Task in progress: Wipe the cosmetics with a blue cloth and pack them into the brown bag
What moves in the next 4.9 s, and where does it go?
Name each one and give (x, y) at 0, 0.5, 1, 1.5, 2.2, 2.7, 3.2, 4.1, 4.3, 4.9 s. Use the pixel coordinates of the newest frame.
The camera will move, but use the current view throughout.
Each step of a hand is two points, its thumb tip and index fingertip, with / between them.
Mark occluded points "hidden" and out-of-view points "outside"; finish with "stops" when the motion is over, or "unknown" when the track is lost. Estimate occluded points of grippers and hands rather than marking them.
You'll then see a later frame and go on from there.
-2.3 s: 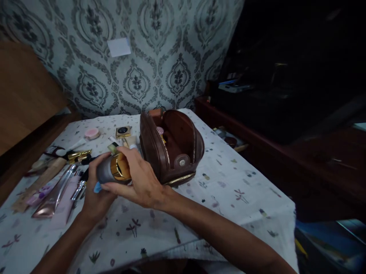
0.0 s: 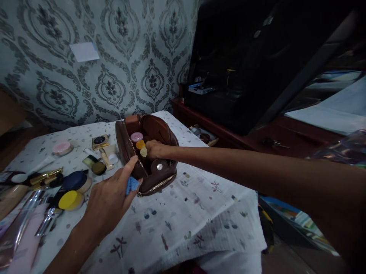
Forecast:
blue cloth: (132, 185) (132, 185) (132, 184) (130, 184) (130, 185) (131, 185) (132, 184) (107, 202) (71, 202) (75, 208)
small jar with yellow lid: (71, 201) (71, 201) (71, 201) (71, 201) (71, 201) (71, 201) (71, 201) (71, 201) (74, 194) (87, 198)
brown leather cosmetic bag: (147, 155) (147, 155) (147, 154) (146, 154) (147, 154) (148, 154) (150, 153) (154, 150) stops
left hand: (136, 179)/(135, 157) (136, 179)/(135, 156) (136, 179)/(135, 156) (137, 178)/(135, 155) (138, 180)/(135, 155) (136, 180)/(134, 155) (137, 179)/(134, 154) (106, 200)/(108, 183) (73, 201)/(73, 187) (86, 202)/(80, 199)

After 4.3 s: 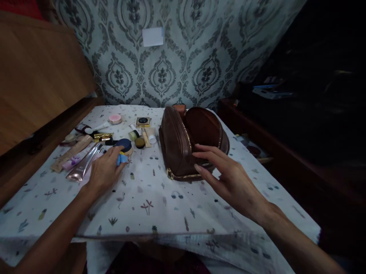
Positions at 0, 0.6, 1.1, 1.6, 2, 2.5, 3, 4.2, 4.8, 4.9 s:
blue cloth: (122, 159) (124, 164) (140, 167) (135, 168) (140, 164) (138, 163) (138, 164) (138, 164) (143, 174) (142, 173)
small jar with yellow lid: (122, 155) (130, 161) (137, 164) (143, 167) (147, 162) (147, 164) (149, 166) (147, 162) (149, 167) (148, 167)
left hand: (124, 159)/(124, 149) (133, 163)/(127, 160) (144, 164)/(143, 157) (140, 148)/(142, 156) (148, 164)/(147, 153) (146, 161)/(145, 159) (144, 161)/(145, 161) (145, 163)/(145, 159) (149, 164)/(147, 164) (148, 161)/(147, 164)
right hand: (198, 165)/(190, 157) (137, 180)/(135, 161) (137, 175)/(137, 165) (137, 175)/(139, 164) (141, 169)/(144, 158) (138, 171)/(148, 162) (146, 158)/(146, 167) (149, 154)/(148, 164) (154, 156)/(154, 167) (153, 157)/(154, 167)

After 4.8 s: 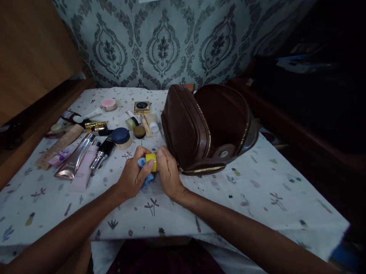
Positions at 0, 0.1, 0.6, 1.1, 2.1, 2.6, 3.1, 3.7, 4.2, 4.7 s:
blue cloth: (145, 171) (145, 171) (143, 170) (143, 168) (138, 163) (139, 165) (134, 165) (133, 168) (141, 171) (202, 169)
small jar with yellow lid: (152, 162) (151, 162) (154, 158) (156, 160) (145, 155) (150, 162) (146, 160) (146, 159) (160, 158) (237, 112)
brown leather cosmetic bag: (208, 129) (208, 129) (208, 129) (208, 129) (208, 129) (208, 129) (208, 129) (208, 129) (208, 129) (191, 135)
left hand: (153, 159)/(150, 158) (151, 156)/(150, 159) (154, 161)/(151, 150) (154, 169)/(156, 152) (149, 160)/(145, 151) (157, 175)/(153, 147) (150, 170)/(145, 152) (139, 145)/(142, 154) (147, 133)/(150, 143) (218, 165)/(217, 139)
right hand: (158, 149)/(159, 162) (157, 150)/(159, 162) (160, 146)/(158, 158) (162, 142)/(157, 158) (146, 153)/(144, 151) (151, 147)/(146, 147) (143, 156)/(141, 161) (140, 166)/(143, 149) (162, 167)/(156, 145) (229, 119)/(238, 97)

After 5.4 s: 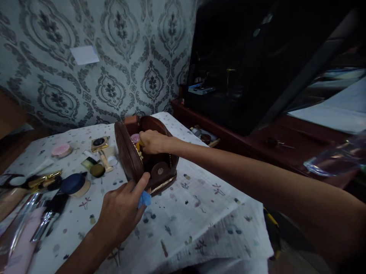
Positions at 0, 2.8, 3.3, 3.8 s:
right hand: (146, 152)/(140, 144) (146, 168)/(146, 154) unknown

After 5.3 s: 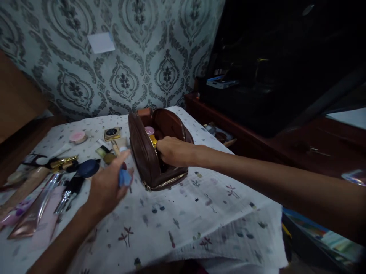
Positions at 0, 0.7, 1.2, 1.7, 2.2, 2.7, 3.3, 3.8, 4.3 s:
blue cloth: (125, 178) (102, 147) (97, 146) (100, 158) (105, 173) (109, 184) (103, 184) (94, 202) (101, 192)
pale green jar with dark lid: (103, 152) (103, 152) (111, 149) (113, 159) (116, 173) (110, 182) (95, 195) (77, 215) (86, 195)
left hand: (128, 169)/(129, 152) (106, 146)/(106, 147) (111, 142)/(104, 144) unknown
right hand: (162, 154)/(158, 156) (163, 166)/(157, 170) (119, 218)/(120, 216) (119, 206)/(118, 208) (123, 198)/(117, 198) (123, 190)/(121, 172) (109, 197)/(112, 182) (99, 218)/(106, 196) (105, 197)/(116, 178)

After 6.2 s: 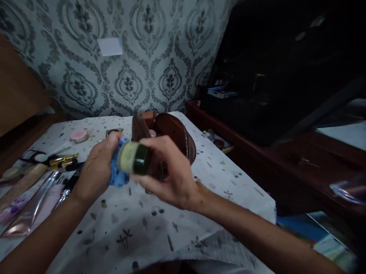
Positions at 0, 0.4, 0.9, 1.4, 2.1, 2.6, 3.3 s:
blue cloth: (120, 176) (143, 154) (136, 159) stops
pale green jar with dark lid: (134, 158) (167, 130) (163, 141) (159, 141) (154, 142) (155, 145) (156, 149)
brown leather cosmetic bag: (164, 145) (162, 153) stops
right hand: (131, 173)/(138, 144) (164, 135)/(168, 123) (165, 146)/(162, 138) (150, 154)/(149, 143) (152, 147)/(152, 138) (155, 157)/(155, 150) (163, 158)/(166, 157)

